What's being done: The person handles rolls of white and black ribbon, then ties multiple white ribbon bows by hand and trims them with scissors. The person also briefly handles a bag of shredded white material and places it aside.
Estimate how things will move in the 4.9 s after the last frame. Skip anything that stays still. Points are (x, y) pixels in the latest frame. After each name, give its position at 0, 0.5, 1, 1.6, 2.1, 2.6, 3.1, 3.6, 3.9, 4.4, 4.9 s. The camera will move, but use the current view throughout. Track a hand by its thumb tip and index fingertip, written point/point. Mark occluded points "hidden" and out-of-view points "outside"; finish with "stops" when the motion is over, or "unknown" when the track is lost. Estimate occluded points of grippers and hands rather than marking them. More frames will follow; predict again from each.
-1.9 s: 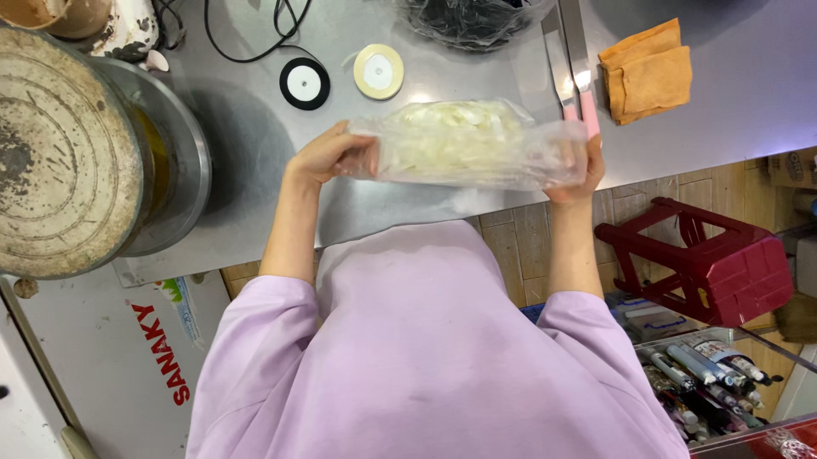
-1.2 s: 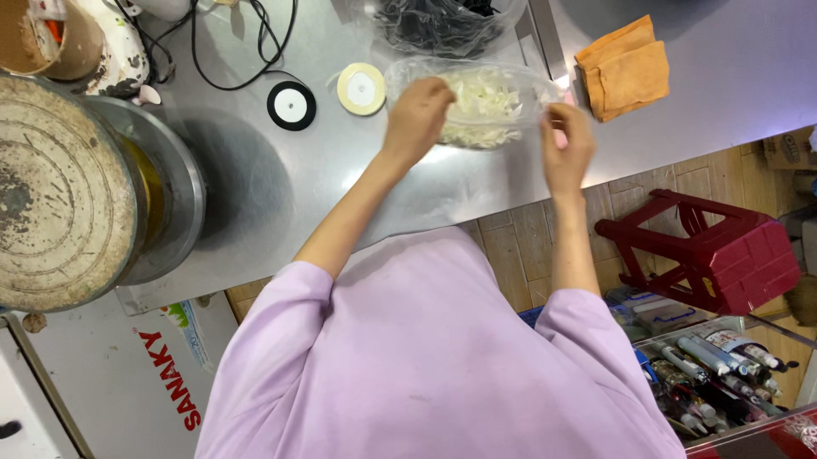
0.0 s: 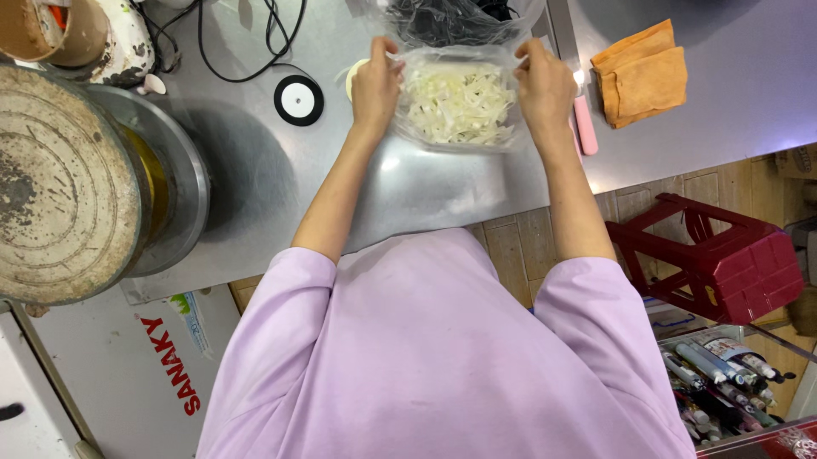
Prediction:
clear bag of white ribbon pieces: (457, 102) (457, 108) (457, 122) (457, 122) (457, 122) (453, 118) (459, 120) (459, 120) (459, 120) (460, 115) (464, 123)
clear bag of black ribbon pieces: (457, 19) (457, 19) (457, 19) (457, 19) (457, 19) (457, 19) (457, 19) (457, 19) (457, 19) (457, 19) outside
left hand: (398, 62)/(389, 48) (436, 110)/(443, 99) (446, 104)/(443, 80) (463, 109)/(458, 101) (439, 115)/(433, 106) (422, 123)/(426, 108) (440, 114)/(451, 99) (445, 111)/(465, 94) (435, 107)/(452, 92) (437, 85)/(450, 78) outside
right hand: (521, 64)/(523, 53) (476, 110)/(472, 95) (496, 109)/(502, 100) (507, 106)/(521, 88) (467, 140)/(466, 97) (489, 117)/(482, 92) (484, 119)/(477, 82) (505, 102)/(502, 76) (516, 95)/(511, 76) (519, 61)/(515, 54) outside

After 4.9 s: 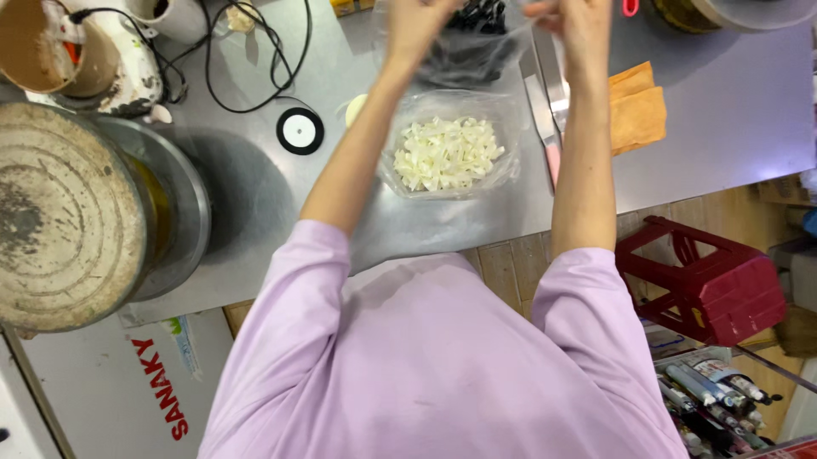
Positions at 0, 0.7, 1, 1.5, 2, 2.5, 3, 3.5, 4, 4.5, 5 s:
clear bag of black ribbon pieces: (463, 38) (492, 22) (488, 47) (479, 37) (490, 44) stops
cream ribbon roll: (356, 112) (356, 112) (356, 112) (356, 112) (356, 112) (355, 143) (350, 232) (323, 246) stops
white ribbon roll: hidden hidden hidden hidden hidden hidden (363, 135) (345, 155) (153, 329) outside outside
left hand: outside (495, 53)/(498, 42) (455, 43)/(450, 20) (473, 124)/(474, 105) (349, 181)/(335, 151) (368, 165)/(339, 104) (374, 248)/(332, 202) (332, 282)/(295, 251) (188, 333)/(178, 333) outside (4, 293)/outside
right hand: outside (538, 29)/(558, 15) (498, 72)/(516, 0) (482, 91)/(484, 37) (460, 204)/(460, 189) (408, 271)/(400, 261) (353, 181)/(348, 131) (346, 171)/(348, 111) (211, 335)/(166, 256) (149, 270)/(152, 258) (190, 210)/(200, 220)

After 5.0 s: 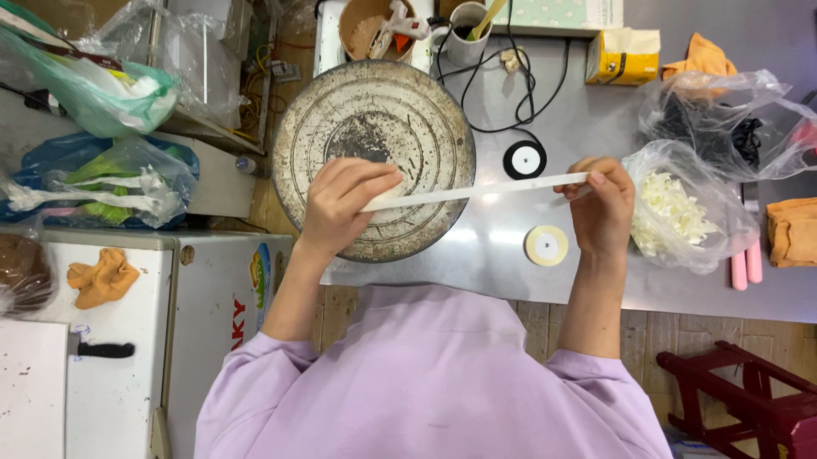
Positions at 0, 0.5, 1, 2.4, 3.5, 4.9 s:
white ribbon strand: (479, 191) (467, 233) (433, 217) (480, 271) (471, 224) (477, 215)
left hand: (388, 190)/(396, 177) (450, 249)/(456, 190) (386, 207)/(388, 188) (434, 268)/(426, 268) (420, 232)/(428, 234) (396, 210)/(397, 223)
right hand: (591, 175)/(583, 186) (485, 232)/(487, 228) (487, 227)/(488, 227) (541, 277)/(523, 282) (537, 218)/(518, 235) (588, 221)/(568, 232)

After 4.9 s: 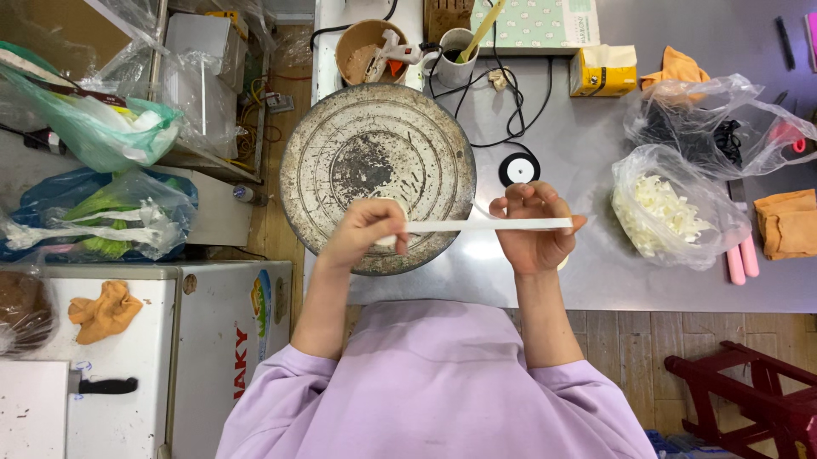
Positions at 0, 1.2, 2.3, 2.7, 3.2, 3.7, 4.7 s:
white ribbon strand: (479, 224) (468, 224) (460, 219) (443, 223) (438, 240) (437, 227) (458, 241)
left hand: (399, 223)/(400, 236) (448, 233)/(440, 236) (427, 226)/(430, 225) (424, 226)/(426, 225) (424, 241)/(421, 242) (402, 220)/(400, 203) (442, 244)/(436, 242)
right hand: (585, 225)/(568, 237) (491, 223)/(492, 223) (568, 292)/(552, 268) outside (448, 249)/(444, 250) (486, 252)/(482, 251) (479, 243)/(478, 245)

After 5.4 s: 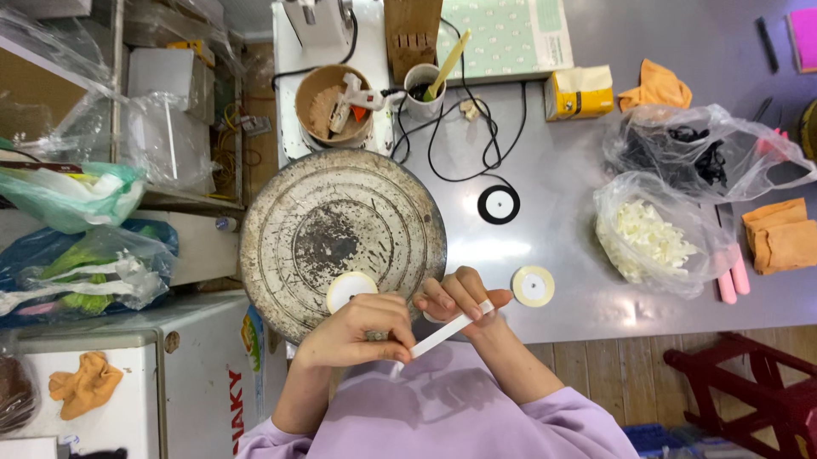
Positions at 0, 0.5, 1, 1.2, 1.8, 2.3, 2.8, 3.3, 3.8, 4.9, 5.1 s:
white ribbon strand: (443, 333) (413, 323) (426, 269) (435, 279) (505, 300) (460, 327) (424, 318) (424, 339) (456, 338) (438, 295) (438, 299)
left hand: (408, 366)/(405, 355) (357, 328)/(358, 333) (396, 282)/(399, 253) (424, 284)/(417, 279) (439, 306)/(430, 305) (391, 354)/(400, 347) (394, 336)/(396, 315) (365, 351)/(375, 336) (434, 341)/(435, 340) (421, 303)/(426, 288) (423, 294)/(429, 279)
right hand: (512, 298)/(490, 310) (477, 323)/(474, 318) (448, 260)/(450, 269) (450, 267)/(452, 273) (627, 305)/(592, 314) (570, 296)/(540, 309) (469, 309)/(465, 306) (505, 318)/(484, 324) (482, 351)/(476, 347) (469, 290)/(464, 273) (478, 292)/(472, 281)

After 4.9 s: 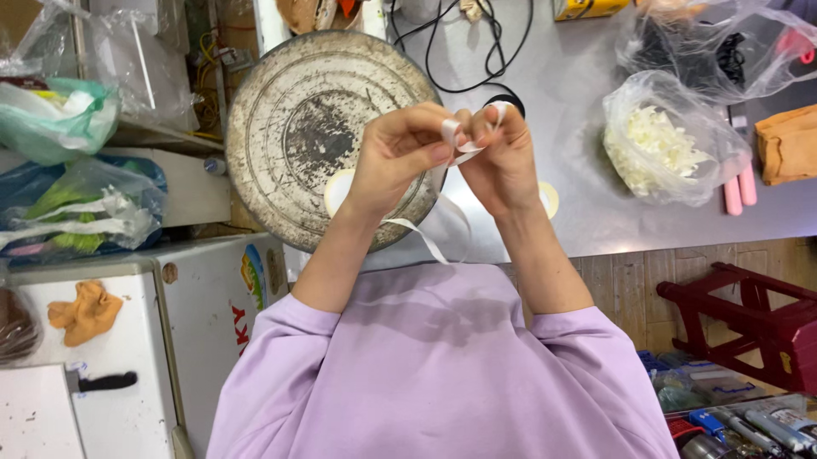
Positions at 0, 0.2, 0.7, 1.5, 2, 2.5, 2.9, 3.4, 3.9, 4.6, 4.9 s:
white ribbon strand: (463, 144) (463, 148) (455, 165) (421, 178) (470, 185) (458, 154) (458, 157) (462, 162) (460, 165) (465, 167) (457, 160)
left hand: (446, 150)/(451, 133) (448, 141)/(453, 124) (439, 153)/(446, 139) (416, 165)/(422, 153) (440, 196)/(441, 186) (450, 169)/(453, 153) (447, 174)/(449, 154) (458, 179)/(463, 153) (456, 176)/(469, 153) (450, 165)/(434, 141) (453, 173)/(447, 153)
right hand: (495, 139)/(491, 119) (506, 137)/(499, 125) (496, 167)/(485, 148) (477, 193)/(450, 180) (539, 163)/(512, 175) (479, 162)/(476, 153) (472, 153)/(463, 153) (466, 161)/(458, 158) (465, 162)/(460, 158) (466, 167)/(477, 155) (462, 160)/(478, 158)

